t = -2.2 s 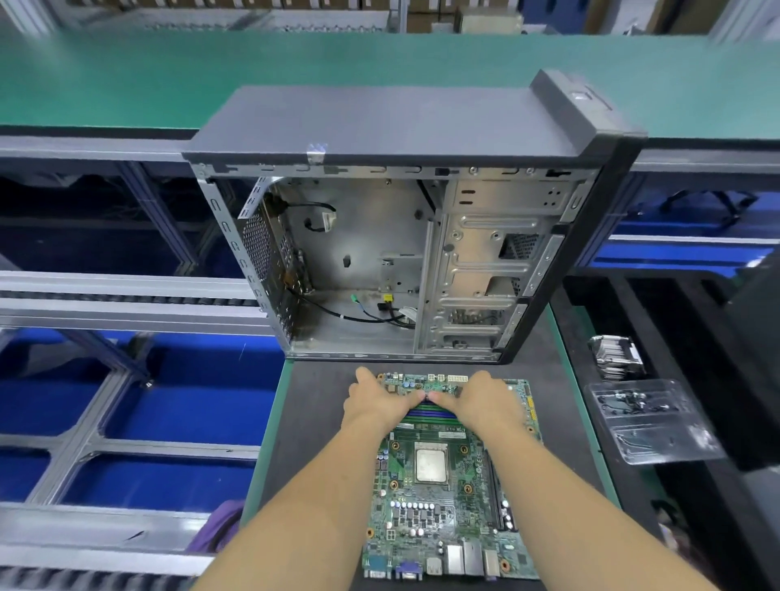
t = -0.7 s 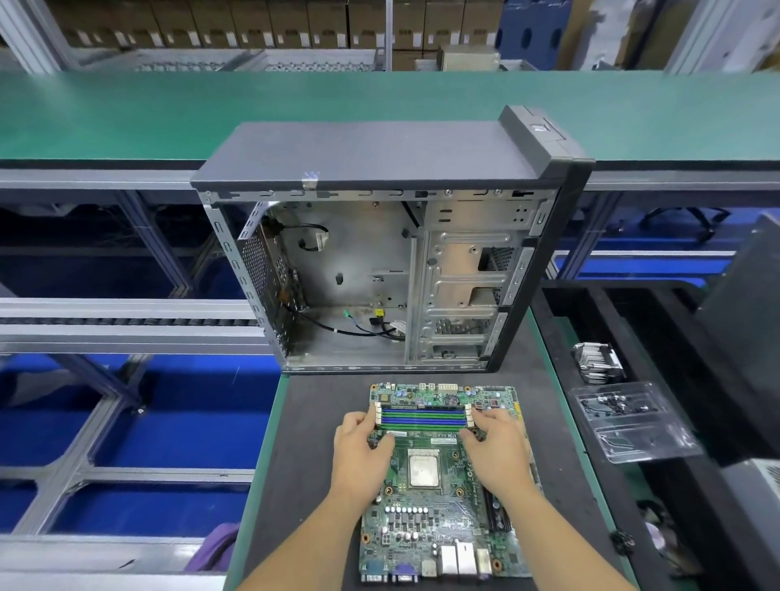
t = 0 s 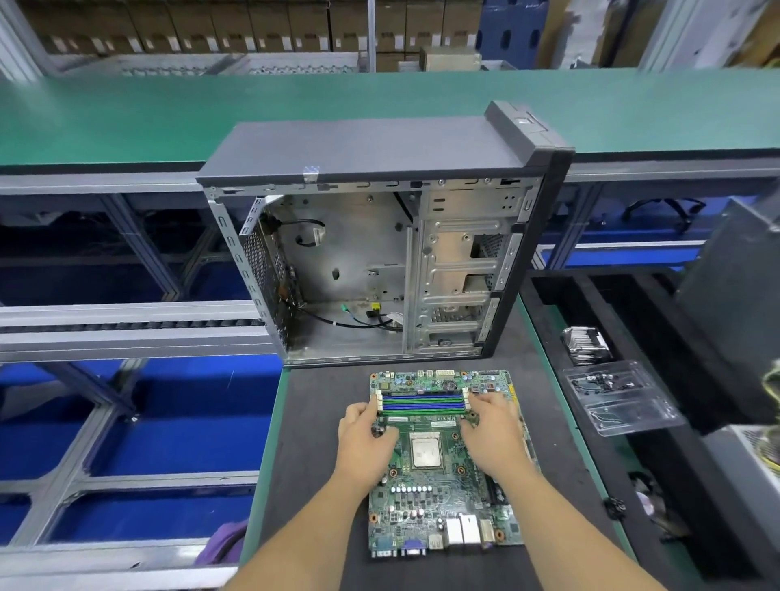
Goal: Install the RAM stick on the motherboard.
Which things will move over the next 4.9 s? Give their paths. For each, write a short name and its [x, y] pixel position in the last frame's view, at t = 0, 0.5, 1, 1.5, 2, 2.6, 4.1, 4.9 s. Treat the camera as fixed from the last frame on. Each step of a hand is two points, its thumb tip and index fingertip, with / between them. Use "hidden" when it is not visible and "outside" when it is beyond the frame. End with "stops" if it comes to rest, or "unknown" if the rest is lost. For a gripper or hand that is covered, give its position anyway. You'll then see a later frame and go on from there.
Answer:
green motherboard: [446, 457] [446, 458] [462, 460] [576, 431] [646, 393] [635, 385] [687, 381] [638, 393]
open grey computer case: [384, 247] [384, 247] [384, 247] [384, 247] [384, 247] [384, 247] [384, 247] [402, 246]
left hand: [390, 425]/[386, 391] [394, 437]/[363, 413] [401, 432]/[376, 438] [497, 398]/[481, 407] [566, 370]/[565, 386] [555, 378]/[547, 391] [551, 363]/[544, 365] [355, 305]/[343, 291]
right hand: [464, 416]/[471, 392] [478, 436]/[527, 425] [478, 448]/[538, 408] [580, 414]/[637, 380] [641, 386]/[691, 366] [622, 379]/[668, 362] [645, 329]/[650, 343] [477, 258]/[511, 256]

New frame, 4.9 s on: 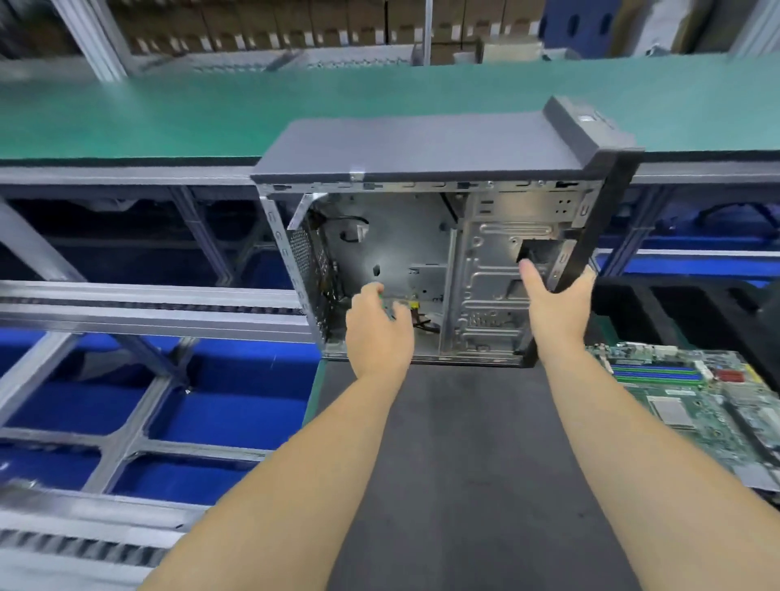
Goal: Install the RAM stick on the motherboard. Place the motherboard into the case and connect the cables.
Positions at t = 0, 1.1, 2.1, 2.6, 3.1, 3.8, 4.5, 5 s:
open grey computer case: [445, 247] [438, 260] [456, 374] [443, 371] [446, 356] [430, 367] [423, 369] [451, 391]
left hand: [393, 304]/[383, 290] [290, 257]/[289, 269] [327, 326]/[314, 280] [331, 409]/[329, 404] [416, 431]/[412, 426] [361, 385]/[359, 385] [466, 392]/[456, 409] [515, 435]/[505, 445]
right hand: [524, 263]/[561, 263] [574, 223]/[596, 256] [378, 378]/[396, 381] [343, 452]/[374, 479] [453, 434]/[490, 451] [509, 405]/[550, 344] [540, 341]/[571, 319] [571, 350]/[589, 321]

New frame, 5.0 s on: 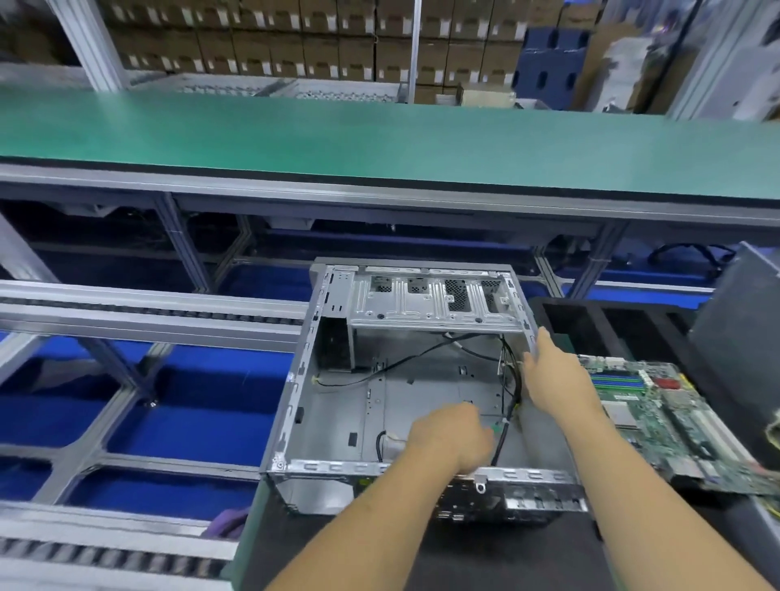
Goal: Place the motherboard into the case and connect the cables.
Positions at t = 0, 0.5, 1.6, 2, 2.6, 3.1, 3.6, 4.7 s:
thin black cable with green connector: [505, 408] [505, 408] [493, 356] [494, 358] [480, 351] [446, 397] [485, 356] [491, 356]
thin black cable with black plug: [408, 358] [408, 358] [418, 355] [421, 355] [417, 346] [400, 340] [400, 340] [451, 356]
left hand: [478, 426]/[469, 437] [428, 398]/[429, 370] [392, 391]/[395, 400] [387, 389]/[393, 399] [393, 387]/[398, 395] [403, 395]/[410, 402] [388, 406]/[394, 412] [450, 395]/[457, 389]
right hand: [529, 354]/[545, 330] [543, 369]/[564, 357] [492, 392]/[499, 390] [509, 396]/[510, 393] [478, 374]/[490, 370] [448, 384]/[443, 371] [446, 346]/[444, 343] [492, 391]/[499, 386]

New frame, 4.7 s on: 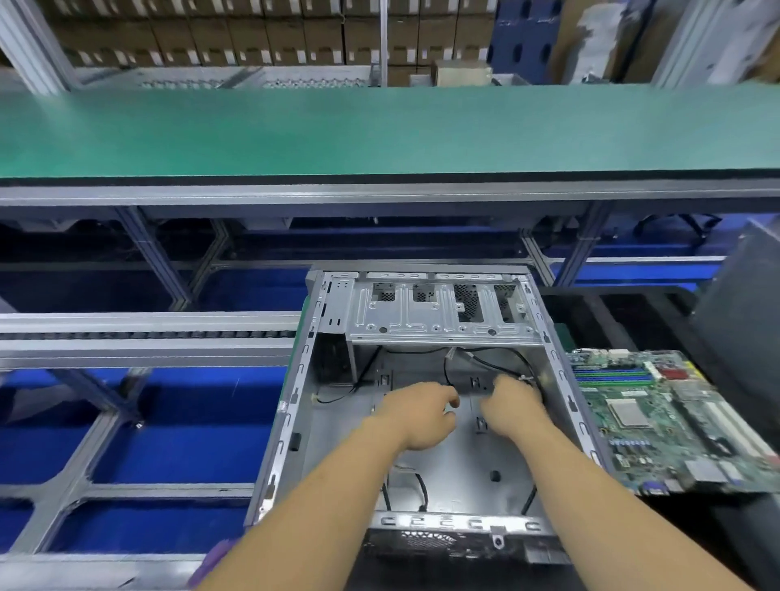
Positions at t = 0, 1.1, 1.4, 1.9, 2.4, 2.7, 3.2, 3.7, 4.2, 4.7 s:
thin black cable with black plug: [446, 372] [406, 360] [430, 366] [430, 366] [430, 366] [430, 366] [431, 366] [405, 365] [423, 358] hidden
short black cable with white tag: [408, 475] [408, 475] [408, 475] [376, 475] [346, 486] [350, 495] [353, 483] [352, 505] [355, 484] hidden
thick black cable with yellow connector: [530, 498] [530, 498] [530, 498] [518, 486] [550, 431] [552, 426] [542, 414] stops
left hand: [449, 412]/[455, 403] [408, 383]/[400, 373] [430, 427]/[434, 425] [363, 474]/[362, 470] [333, 464]/[329, 466] [335, 481]/[340, 480] [370, 443]/[368, 451] [351, 447]/[343, 446] [372, 442]/[366, 447] [566, 340]/[561, 354]
right hand: [492, 400]/[500, 393] [466, 425]/[466, 424] [451, 430]/[468, 436] [481, 508]/[490, 504] [518, 488]/[518, 482] [511, 490]/[516, 489] [439, 390]/[441, 388] [424, 353]/[418, 345] [412, 387]/[409, 386] [550, 300]/[537, 306]

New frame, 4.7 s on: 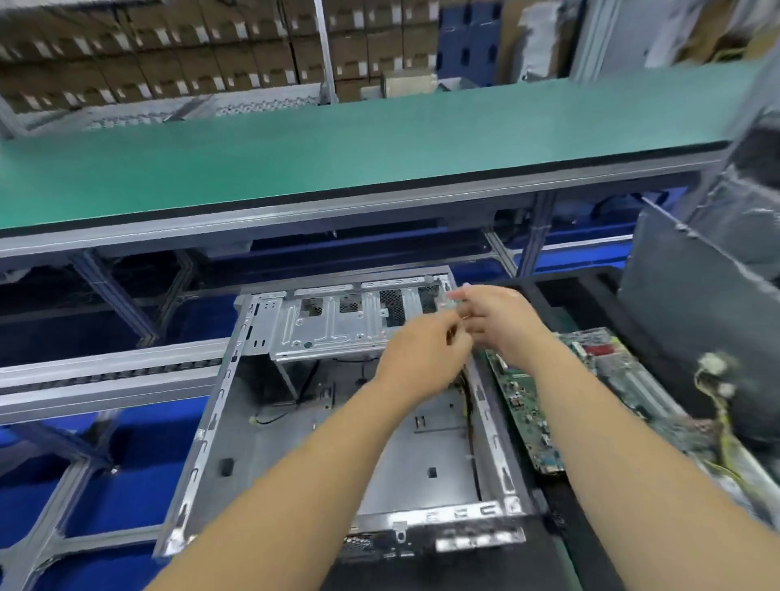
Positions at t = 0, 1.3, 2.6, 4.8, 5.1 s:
green motherboard: [597, 392] [591, 371] [388, 419] [386, 449] [394, 450]
left hand: [463, 334]/[460, 348] [546, 344]/[526, 337] [266, 388]/[271, 391] [313, 432]/[311, 435] [321, 440]/[318, 446]
right hand: [456, 296]/[446, 304] [642, 366]/[655, 364] [415, 426]/[451, 425] [345, 367]/[346, 383] [348, 365]/[354, 374]

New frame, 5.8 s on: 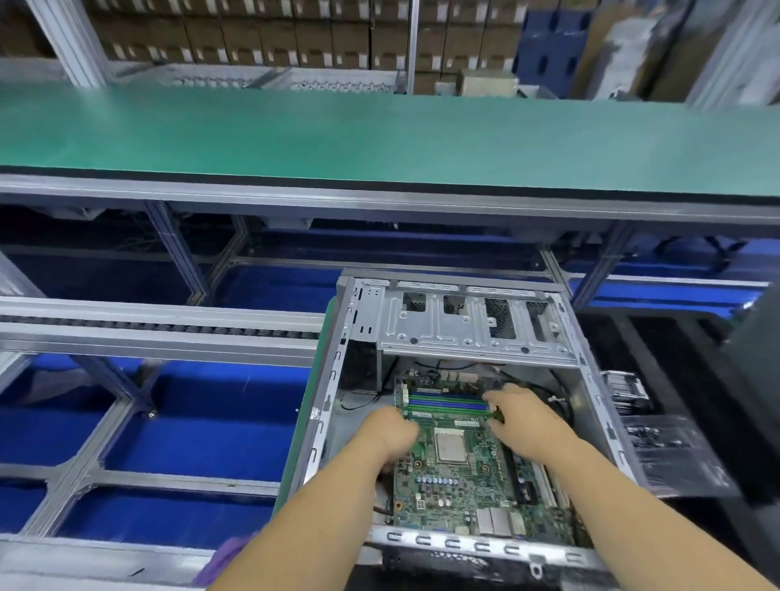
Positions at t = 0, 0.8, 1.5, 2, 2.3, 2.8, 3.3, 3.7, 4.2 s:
left hand: [408, 429]/[401, 438] [406, 427]/[394, 425] [403, 427]/[395, 443] [413, 424]/[403, 425] [404, 439]/[404, 407] [410, 435]/[398, 410] [412, 436]/[401, 434] [416, 430]/[402, 432] [403, 436]/[401, 441]
right hand: [490, 418]/[485, 392] [507, 446]/[533, 419] [498, 448]/[537, 423] [499, 430]/[537, 418] [506, 429]/[541, 416] [501, 439]/[537, 420] [497, 441]/[532, 419] [505, 440]/[536, 413] [504, 446]/[538, 412]

